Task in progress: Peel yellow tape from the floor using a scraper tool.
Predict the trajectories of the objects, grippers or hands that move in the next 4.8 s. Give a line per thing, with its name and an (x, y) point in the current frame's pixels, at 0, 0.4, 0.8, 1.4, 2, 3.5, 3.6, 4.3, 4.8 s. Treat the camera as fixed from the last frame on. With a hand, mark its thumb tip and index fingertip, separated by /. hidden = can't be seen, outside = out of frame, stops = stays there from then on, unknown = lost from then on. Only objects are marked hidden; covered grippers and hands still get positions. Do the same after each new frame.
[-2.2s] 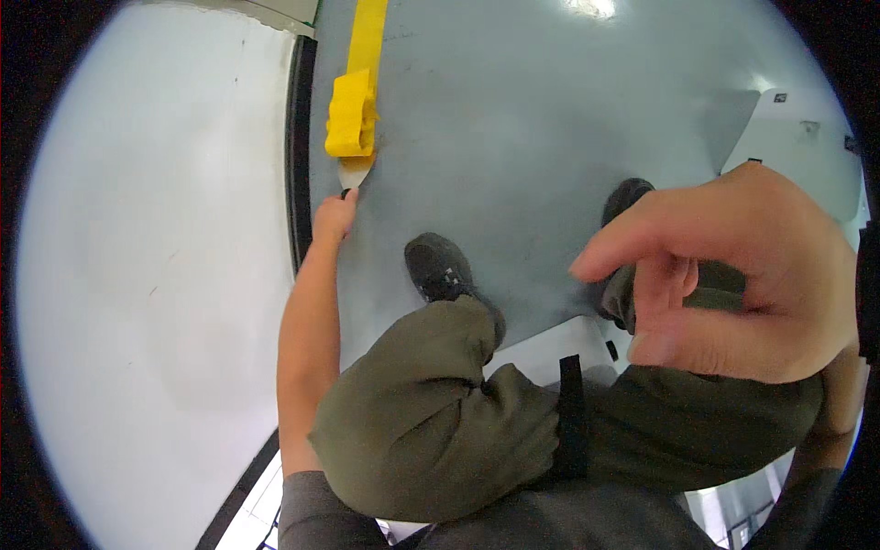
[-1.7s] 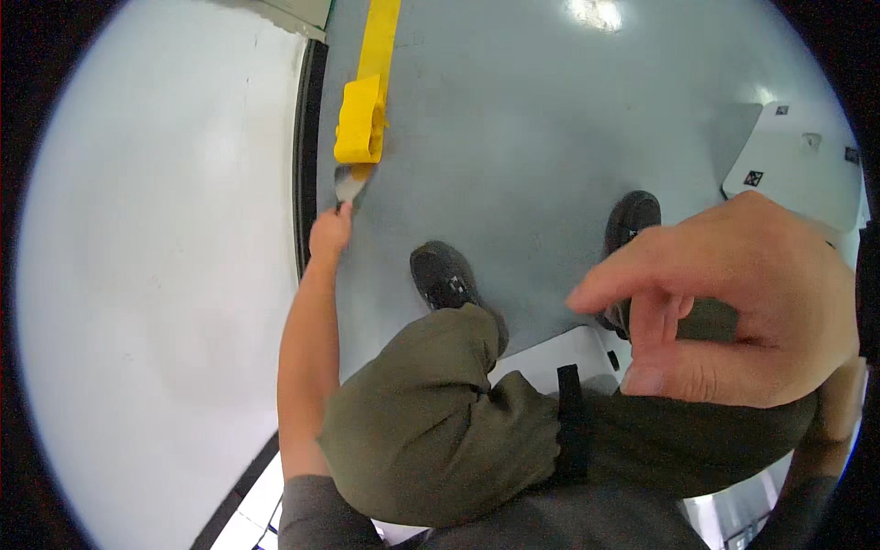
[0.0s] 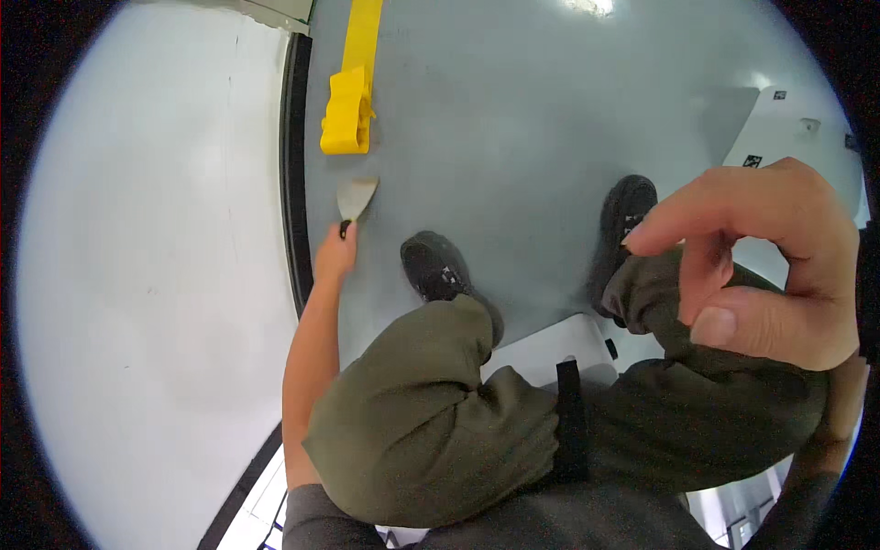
metal scraper with black handle: (348, 219) (338, 180) (322, 159) (521, 61) (407, 140) (335, 180) (341, 175) (335, 169) (342, 168)
yellow floor tape: (348, 110) (331, 113) (350, 92) stops
white spray bottle with red trigger: hidden hidden (829, 376) (741, 302) (843, 240) (673, 145) (702, 134) (730, 64) (713, 160)
left hand: (354, 223)/(342, 229) (351, 179)/(340, 196) (324, 170)/(312, 193) (519, 82)/(475, 80) (379, 173)/(378, 159) (312, 209)/(310, 198) (314, 207)/(312, 197) (325, 201)/(315, 202) (324, 203)/(317, 202)
right hand: (661, 357)/(623, 232) (682, 292)/(627, 174) unknown

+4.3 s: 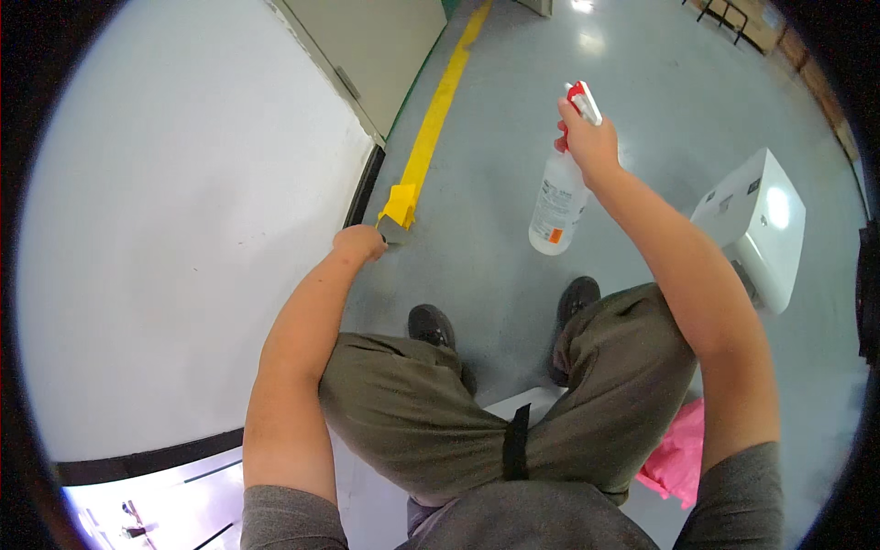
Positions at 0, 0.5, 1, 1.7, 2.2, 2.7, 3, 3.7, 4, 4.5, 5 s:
metal scraper with black handle: (386, 238) (391, 238) (396, 237) (415, 237) (433, 230) (416, 214) (371, 219) (393, 255) (376, 288) (366, 282) (379, 258)
white spray bottle with red trigger: (564, 179) (555, 222) (560, 191) (686, 301) (700, 369) (713, 363) hidden hidden hidden hidden hidden
left hand: (375, 253)/(367, 253) (374, 253)/(369, 253) (383, 251)/(374, 253) (415, 243)/(392, 239) (428, 239)/(409, 229) (409, 223)/(389, 220) (373, 227)/(362, 231) (395, 259)/(384, 265) (378, 287)/(367, 289) (368, 283)/(359, 287) (381, 261)/(371, 268)
right hand: (560, 101)/(561, 117) (506, 165)/(514, 170) (537, 124)/(545, 138) (677, 286)/(681, 277) (690, 354)/(699, 351) (690, 402)/(704, 387) (768, 335)/(776, 318) (612, 267)/(603, 249) (624, 264)/(618, 252) (634, 257)/(634, 256) (634, 247)/(639, 252)

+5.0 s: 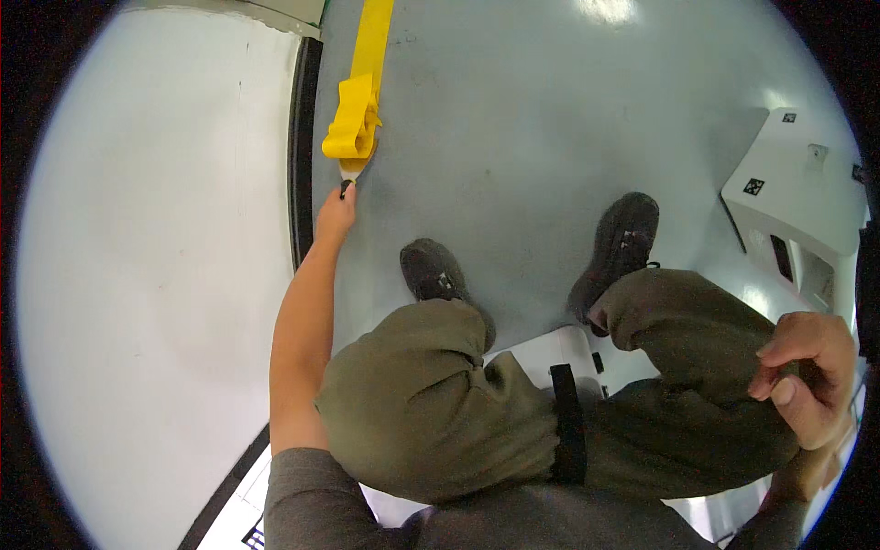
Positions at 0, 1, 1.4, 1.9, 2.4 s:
metal scraper with black handle: (348, 180) (346, 181) (361, 252) (363, 199) (291, 159)
left hand: (351, 185)/(342, 193) (344, 194)/(332, 200) (360, 257)/(352, 262) (368, 203)/(357, 212) (281, 176)/(299, 196)
right hand: (775, 392)/(772, 356) (771, 415)/(770, 363) (779, 406)/(779, 360) (772, 399)/(766, 355) (551, 386)/(551, 316)

